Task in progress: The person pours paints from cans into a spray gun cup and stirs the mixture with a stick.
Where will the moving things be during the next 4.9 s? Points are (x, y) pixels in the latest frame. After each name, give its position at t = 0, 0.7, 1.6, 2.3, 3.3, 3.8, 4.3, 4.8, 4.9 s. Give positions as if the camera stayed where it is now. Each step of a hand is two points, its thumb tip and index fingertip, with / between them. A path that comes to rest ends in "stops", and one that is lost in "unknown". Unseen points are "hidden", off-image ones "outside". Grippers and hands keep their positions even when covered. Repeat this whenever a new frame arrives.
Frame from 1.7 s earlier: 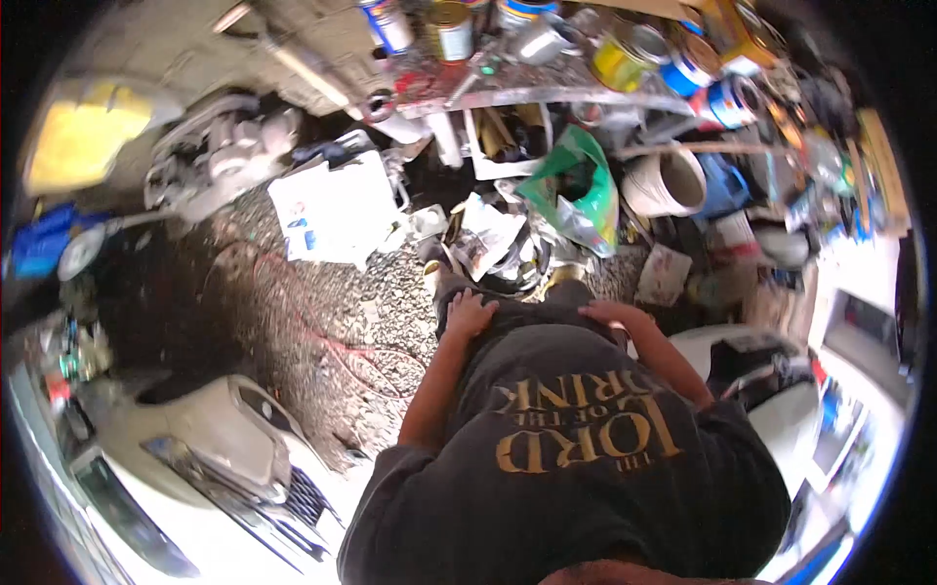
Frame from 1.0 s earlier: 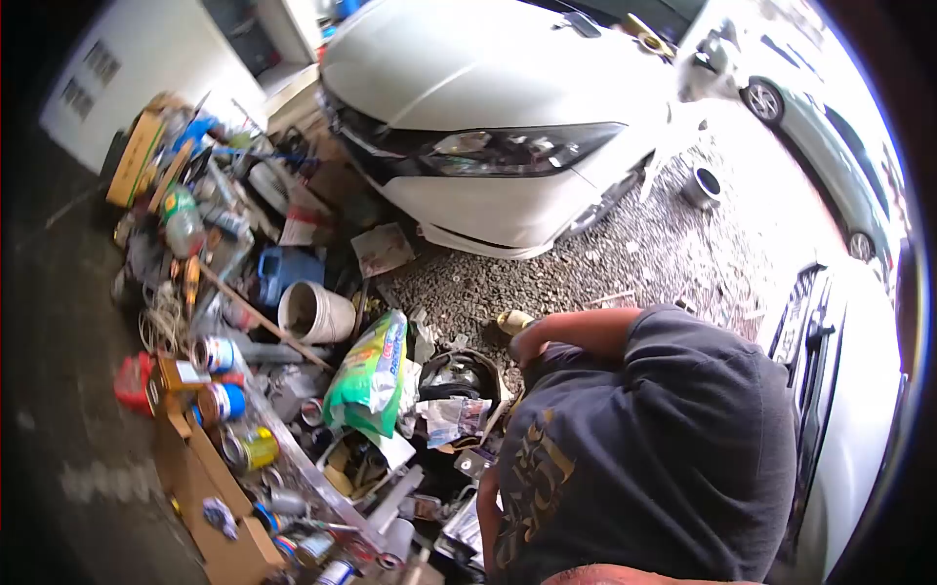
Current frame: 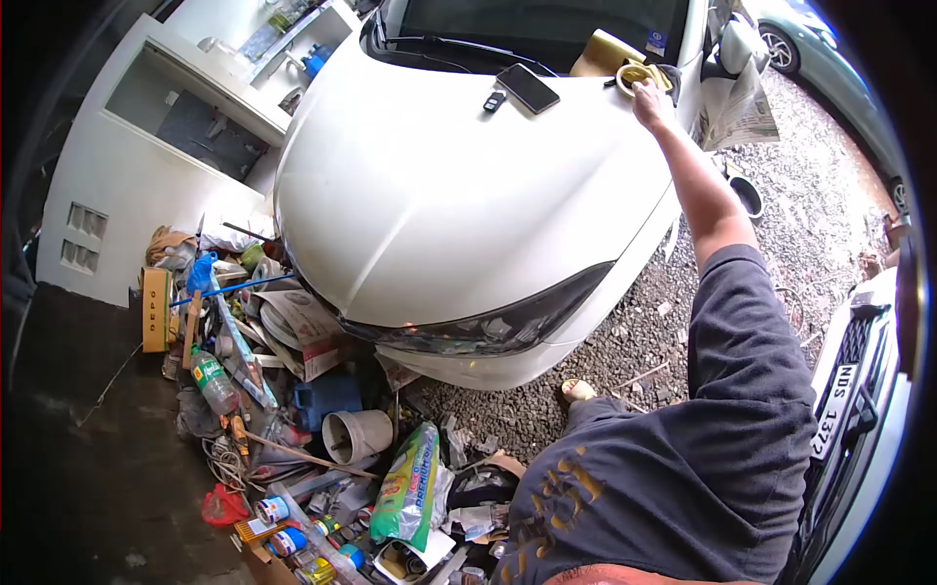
roll of masking tape: (634, 78) (508, 289) (428, 442) (434, 461) (445, 496) (439, 525) (450, 496) hidden hidden
left hand: (504, 487)/(505, 493) (486, 330)/(470, 312) (415, 442)/(393, 433) (442, 467)/(415, 457) (469, 492)/(467, 492) (466, 522)/(453, 526) outside outside outside
right hand: (636, 96)/(635, 92) (538, 305)/(521, 295) (455, 454)/(444, 450) (455, 449)/(426, 436) (498, 476)/(472, 483) (479, 511)/(455, 509) (469, 471)/(470, 463) (588, 454)/(590, 445) (587, 458)/(592, 452)

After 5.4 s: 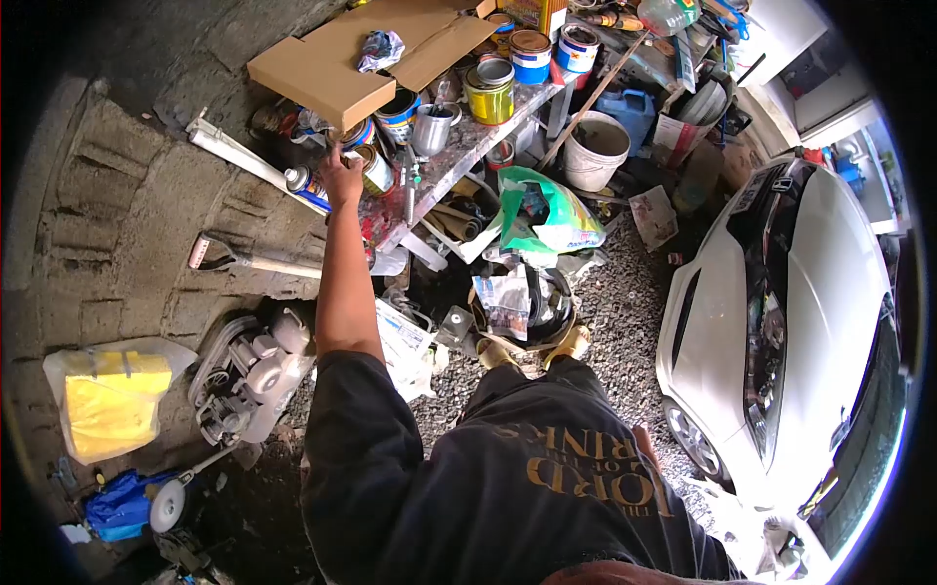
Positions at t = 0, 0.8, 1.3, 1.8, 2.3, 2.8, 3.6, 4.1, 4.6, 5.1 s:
roll of masking tape: hidden hidden (575, 307) (551, 311) (622, 416) (666, 409) (835, 419) stops
spray gun with metal cup: (426, 135) (426, 135) (426, 135) (426, 135) (425, 137) (418, 143) (665, 327) (723, 368) (702, 382) (700, 381)
left hand: (362, 160)/(341, 149) (359, 151)/(347, 156) (448, 282)/(428, 272) (429, 248)/(413, 235) (426, 158)/(412, 162) (413, 170)/(410, 174) (649, 373)/(649, 367) (704, 393)/(697, 369) (683, 407)/(673, 380) (680, 409)/(670, 384)
right hand: (625, 429)/(625, 439) (617, 440)/(623, 440) (579, 334)/(581, 318) (556, 330)/(558, 316) (613, 429)/(622, 420) (653, 419)/(655, 415) (831, 416)/(838, 416) (777, 369)/(777, 354) (762, 392)/(767, 387) (767, 395)/(770, 390)

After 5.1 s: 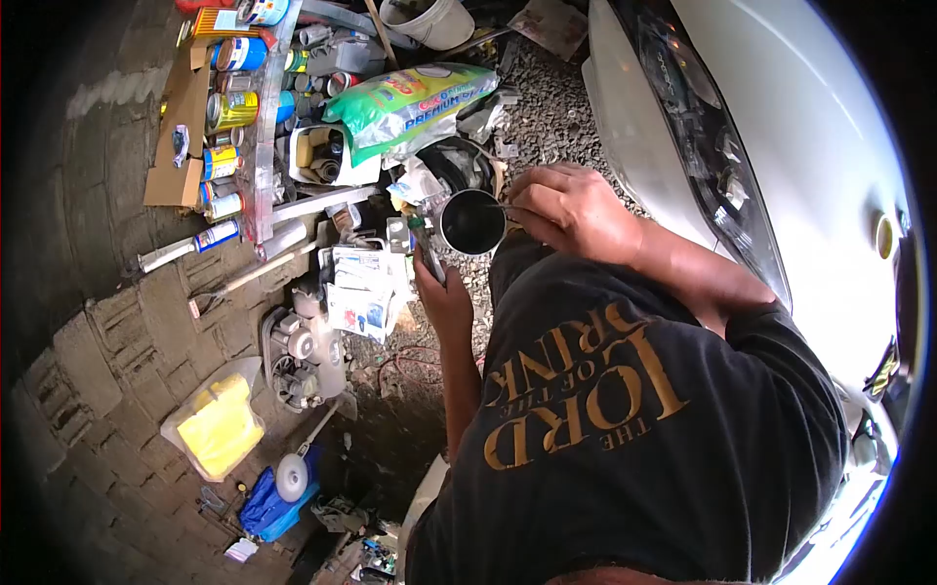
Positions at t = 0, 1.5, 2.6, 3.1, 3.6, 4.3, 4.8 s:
spray gun with metal cup: (464, 224) (480, 233) (469, 213) (411, 245) (311, 302) (281, 323) (308, 347)
thin stirring stick: (495, 206) (508, 218) (446, 235) (358, 277) (265, 328) (219, 271) (220, 253)
left hand: (449, 269)/(419, 246) (465, 278)/(437, 258) (466, 262)/(459, 259) (415, 285)/(411, 283) (321, 327)/(317, 325) (297, 346)/(301, 344) (327, 367)/(330, 369)
right hand: (519, 219)/(528, 207) (530, 225)/(533, 216) (478, 217)/(471, 211) (373, 263)/(356, 264) (265, 324)/(262, 321) (219, 258)/(220, 257) (223, 252)/(221, 249)

